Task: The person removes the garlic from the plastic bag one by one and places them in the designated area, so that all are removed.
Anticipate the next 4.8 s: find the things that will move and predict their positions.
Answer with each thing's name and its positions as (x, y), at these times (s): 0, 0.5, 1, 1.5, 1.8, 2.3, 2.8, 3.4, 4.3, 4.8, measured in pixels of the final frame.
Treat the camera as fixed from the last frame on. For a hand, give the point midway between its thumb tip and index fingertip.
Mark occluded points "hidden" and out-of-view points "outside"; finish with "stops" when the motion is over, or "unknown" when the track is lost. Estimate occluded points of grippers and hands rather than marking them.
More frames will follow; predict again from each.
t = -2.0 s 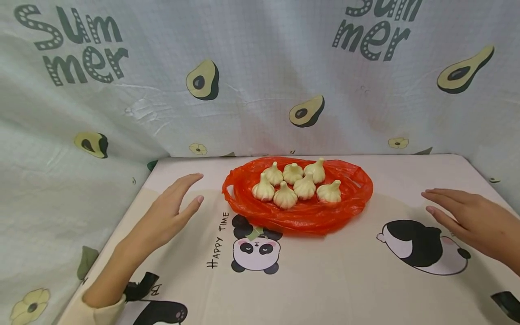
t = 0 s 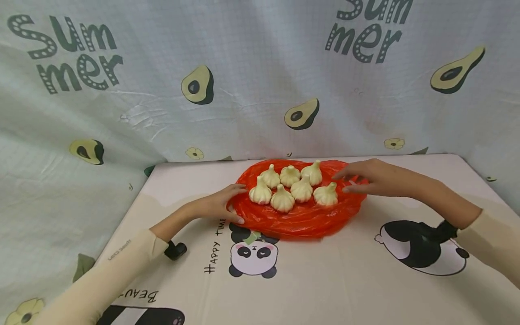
white garlic bulb: (326, 195) (326, 195) (326, 195) (323, 196) (323, 196) (324, 189) (332, 188) (344, 181) (371, 175) (385, 174)
right hand: (336, 188) (325, 192) (319, 197) (315, 202) (315, 202) (313, 191) (322, 190) (334, 183) (362, 177) (375, 174)

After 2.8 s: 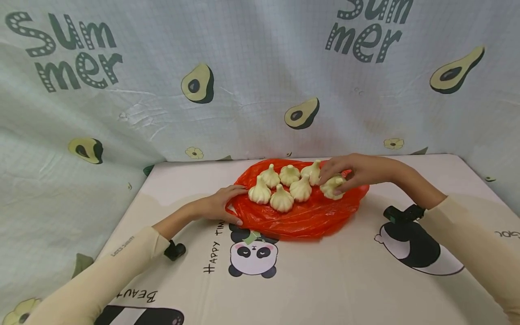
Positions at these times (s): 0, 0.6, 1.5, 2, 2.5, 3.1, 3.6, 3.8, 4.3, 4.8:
white garlic bulb: (332, 187) (344, 181) (371, 175) (385, 173) (391, 172) (394, 178) (389, 185) (391, 186) stops
right hand: (323, 190) (334, 183) (362, 177) (375, 174) (382, 171) (387, 177) (379, 182) (382, 182) (384, 181) (387, 179)

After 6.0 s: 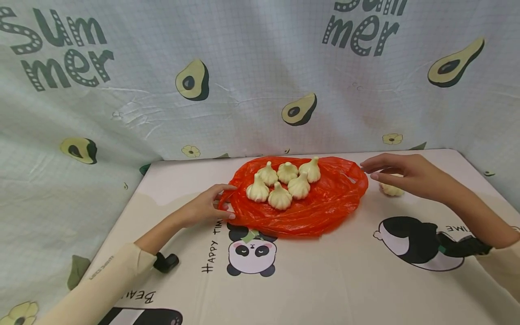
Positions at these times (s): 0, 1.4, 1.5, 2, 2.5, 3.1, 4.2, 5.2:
white garlic bulb: (310, 171) (310, 171) (310, 171) (310, 171) (310, 171) (310, 170) (315, 173) (328, 170)
right hand: (364, 175) (321, 163) (318, 164) (310, 163) (307, 165) (305, 170) (306, 178) (320, 175)

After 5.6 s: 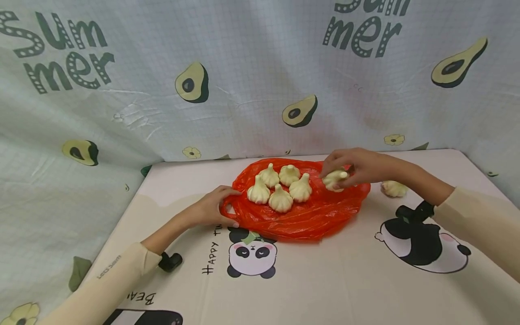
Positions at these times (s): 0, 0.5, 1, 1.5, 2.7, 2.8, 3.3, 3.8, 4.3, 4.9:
white garlic bulb: (335, 180) (336, 181) (338, 181) (344, 183) (392, 193) (395, 193) (411, 190) (424, 188) stops
right hand: (323, 185) (323, 187) (326, 184) (332, 186) (386, 194) (389, 194) (404, 189) (413, 184) stops

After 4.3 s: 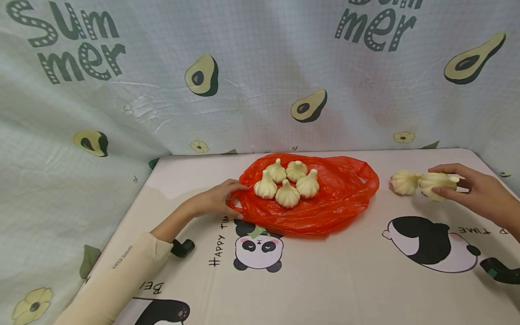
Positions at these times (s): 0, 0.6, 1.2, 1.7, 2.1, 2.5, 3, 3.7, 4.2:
white garlic bulb: (437, 185) (433, 185) (423, 182) (419, 175) stops
right hand: (426, 181) (423, 180) (415, 176) (411, 169) (414, 170) (414, 170) (417, 173) (418, 158) (395, 161)

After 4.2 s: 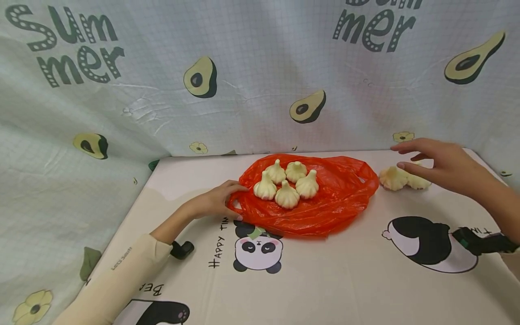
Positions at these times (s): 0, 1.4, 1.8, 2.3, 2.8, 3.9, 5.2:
white garlic bulb: (307, 186) (307, 186) (307, 186) (307, 186) (307, 186) (307, 188) (332, 179)
right hand: (394, 161) (332, 169) (318, 170) (309, 170) (306, 177) (299, 195) (321, 185)

